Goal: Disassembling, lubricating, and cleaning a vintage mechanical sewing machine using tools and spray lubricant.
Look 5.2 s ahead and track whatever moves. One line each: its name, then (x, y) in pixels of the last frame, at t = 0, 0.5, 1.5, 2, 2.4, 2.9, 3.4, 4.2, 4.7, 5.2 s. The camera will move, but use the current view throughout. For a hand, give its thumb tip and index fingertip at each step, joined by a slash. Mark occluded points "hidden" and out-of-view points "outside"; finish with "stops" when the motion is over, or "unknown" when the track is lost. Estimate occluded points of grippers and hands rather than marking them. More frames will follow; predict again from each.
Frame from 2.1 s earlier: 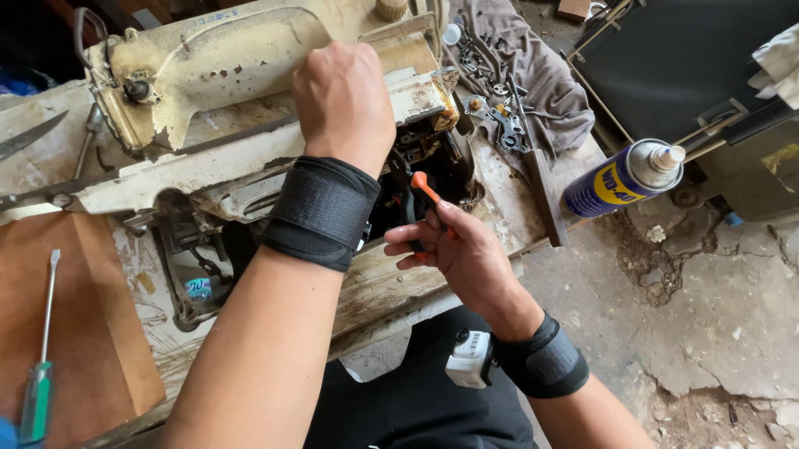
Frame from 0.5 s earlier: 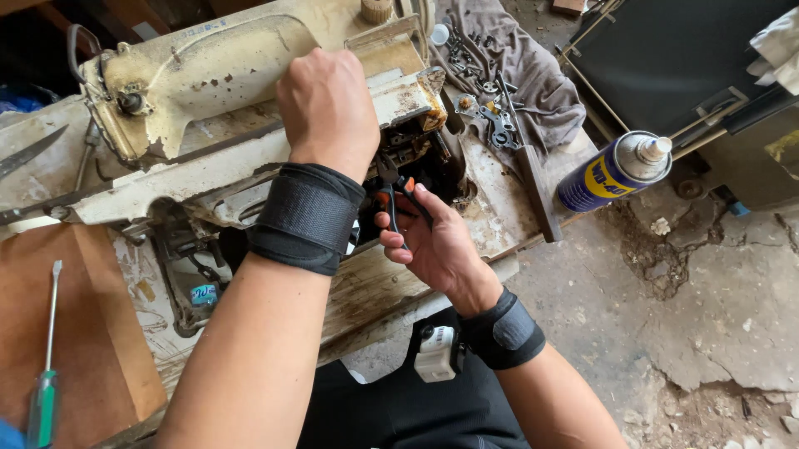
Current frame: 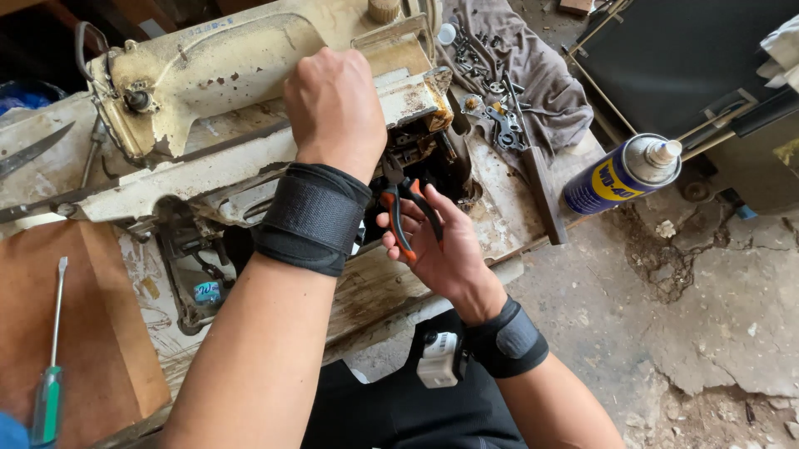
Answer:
right hand: (430, 186)/(394, 203) (424, 188)/(381, 193) (422, 185)/(378, 208) (417, 189)/(381, 210) (418, 196)/(375, 204) (409, 221)/(421, 194) (408, 217)/(436, 231) (401, 213)/(423, 221) (405, 204)/(422, 176) (396, 206)/(420, 175)

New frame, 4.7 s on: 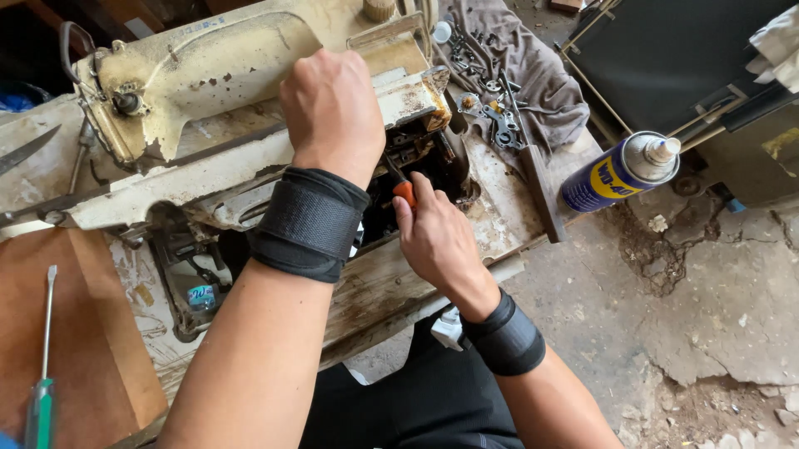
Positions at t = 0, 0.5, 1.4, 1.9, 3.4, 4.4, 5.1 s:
right hand: (400, 200)/(417, 172) (391, 203)/(414, 171) (399, 219)/(423, 167) (402, 215)/(416, 172) (409, 212)/(378, 196) (402, 215)/(399, 210) (404, 220)/(395, 194)

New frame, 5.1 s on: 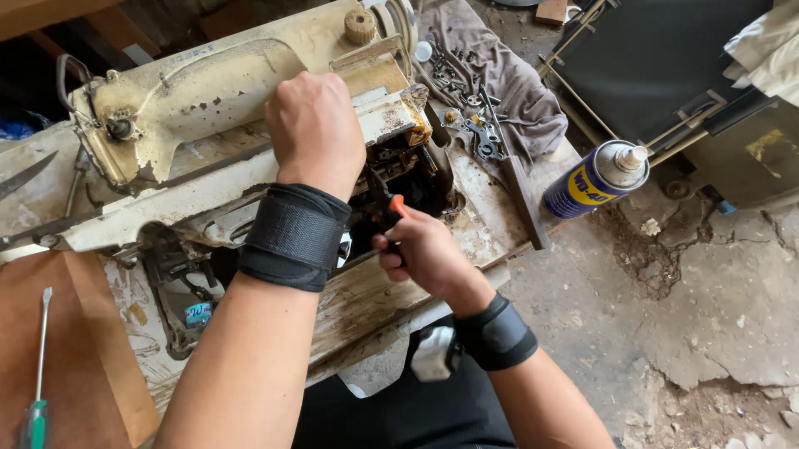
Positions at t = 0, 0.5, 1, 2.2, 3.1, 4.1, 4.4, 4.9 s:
orange and black pliers: (390, 207) (387, 209) (389, 205) (417, 254) (235, 308) (226, 281) (264, 244) (277, 228)
left hand: (318, 88)/(320, 104) (316, 92)/(315, 112) (317, 88)/(319, 104) (328, 110)/(323, 124) (99, 378)/(77, 378) (148, 349)/(125, 354) (155, 351)/(135, 359) (158, 346)/(139, 354)
right hand: (392, 230)/(383, 206) (396, 228)/(393, 191) (391, 235)/(380, 216) (409, 283)/(413, 266) (237, 330)/(241, 331) (218, 303)/(219, 294) (262, 259)/(271, 259) (271, 239)/(282, 237)

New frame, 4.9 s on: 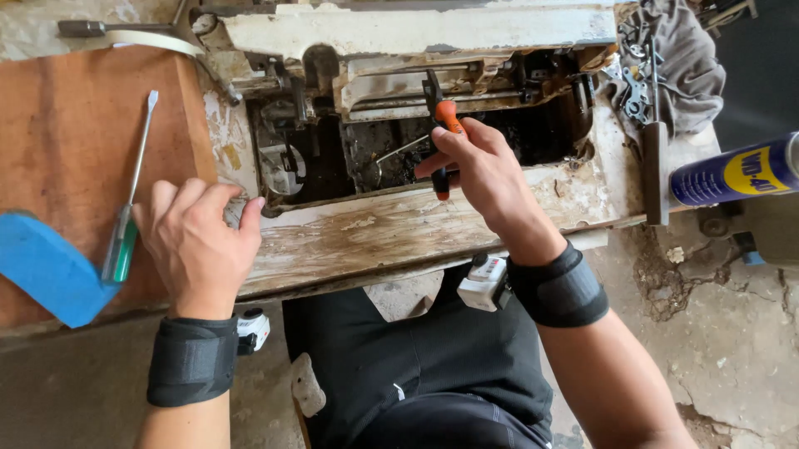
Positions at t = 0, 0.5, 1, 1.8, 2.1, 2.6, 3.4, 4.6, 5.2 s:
orange and black pliers: (442, 121) (440, 138) (522, 149) (543, 140) (546, 137) (553, 134) (547, 126) (551, 136) (540, 130)
left hand: (258, 203)/(237, 204) (260, 195)/(241, 189) (306, 142)/(232, 65) (269, 93)/(186, 1) (269, 103)/outside (277, 101)/outside (271, 105)/(217, 41) (278, 108)/(214, 37) (280, 107)/(212, 34)
right hand: (439, 129)/(432, 134) (450, 133)/(441, 151) (542, 157)/(520, 150) (533, 163)/(545, 177) (530, 166)/(556, 175) (539, 167)/(556, 160) (523, 160)/(550, 155) (531, 159)/(578, 128) (522, 155)/(575, 114)

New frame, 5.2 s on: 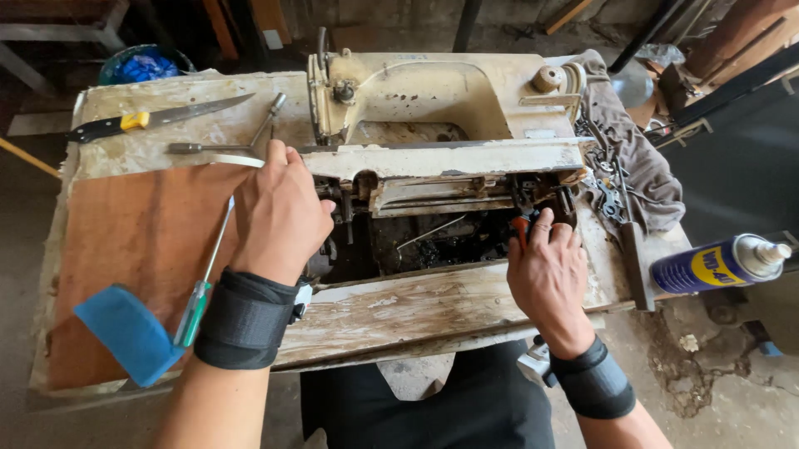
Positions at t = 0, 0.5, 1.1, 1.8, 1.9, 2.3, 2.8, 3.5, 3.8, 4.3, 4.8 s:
orange and black pliers: (526, 221) (529, 221) (528, 226) (530, 220) (530, 221) (527, 215) (529, 224) (479, 299) (485, 300) (508, 298) (508, 298)
WD-40 spray can: (717, 266) (717, 266) (717, 266) (717, 266) (717, 266) (717, 266) (717, 266) (717, 266) (717, 266) (693, 272) (603, 322)
left hand: (331, 206)/(292, 162) (327, 203)/(294, 158) (328, 206)/(293, 167) (328, 202)/(294, 157) (318, 192)/(299, 159) (301, 176)/(289, 161) (305, 183)/(293, 156) (324, 169)/(321, 169) (312, 214)/(299, 167) (292, 215)/(264, 156) (316, 207)/(288, 158)
right hand: (513, 240)/(551, 209) (525, 236)/(543, 218) (548, 231)/(529, 228) (520, 243)/(552, 212) (520, 243)/(555, 210) (525, 226)/(527, 219) (548, 224)/(532, 219) (502, 312)/(492, 269) (497, 324)/(491, 280) (684, 267)/outside (704, 328)/(757, 307)

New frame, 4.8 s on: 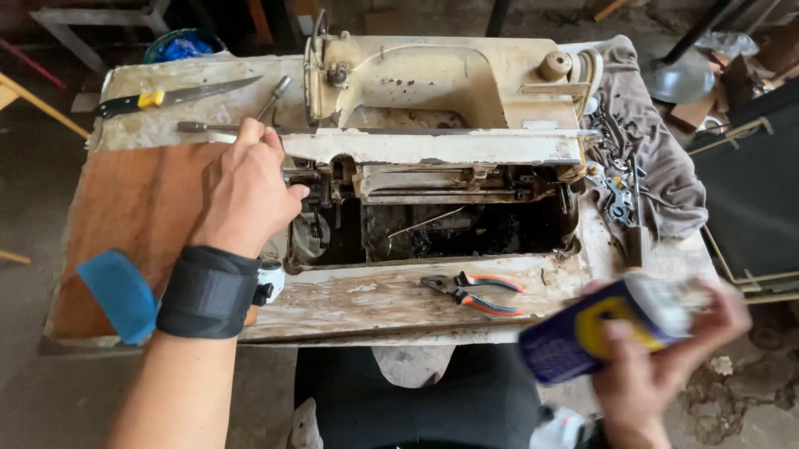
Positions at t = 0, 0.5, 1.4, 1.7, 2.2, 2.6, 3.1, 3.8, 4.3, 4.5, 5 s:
WD-40 spray can: (608, 328) (422, 303) (362, 249) (359, 246) (360, 243) (440, 264) (730, 316) (735, 283) (757, 287) stops
left hand: (305, 196)/(278, 147) (288, 205)/(258, 156) (282, 203)/(272, 180) (278, 203)/(267, 190) (280, 203)/(269, 185) (282, 202)/(272, 182) (288, 193)/(268, 165) (290, 175)/(273, 154) (290, 164)/(277, 128) (311, 169)/(281, 132) (325, 162)/(292, 133)
right hand: (700, 341)/(765, 322) (390, 290)/(435, 242) (347, 238)/(377, 197) (343, 240)/(371, 197) (343, 239)/(370, 197) (406, 254)/(466, 214) (686, 302)/(777, 302) (719, 266)/(723, 273) (738, 329)/(759, 330) (684, 311)/(702, 314) (522, 154)/(533, 127)

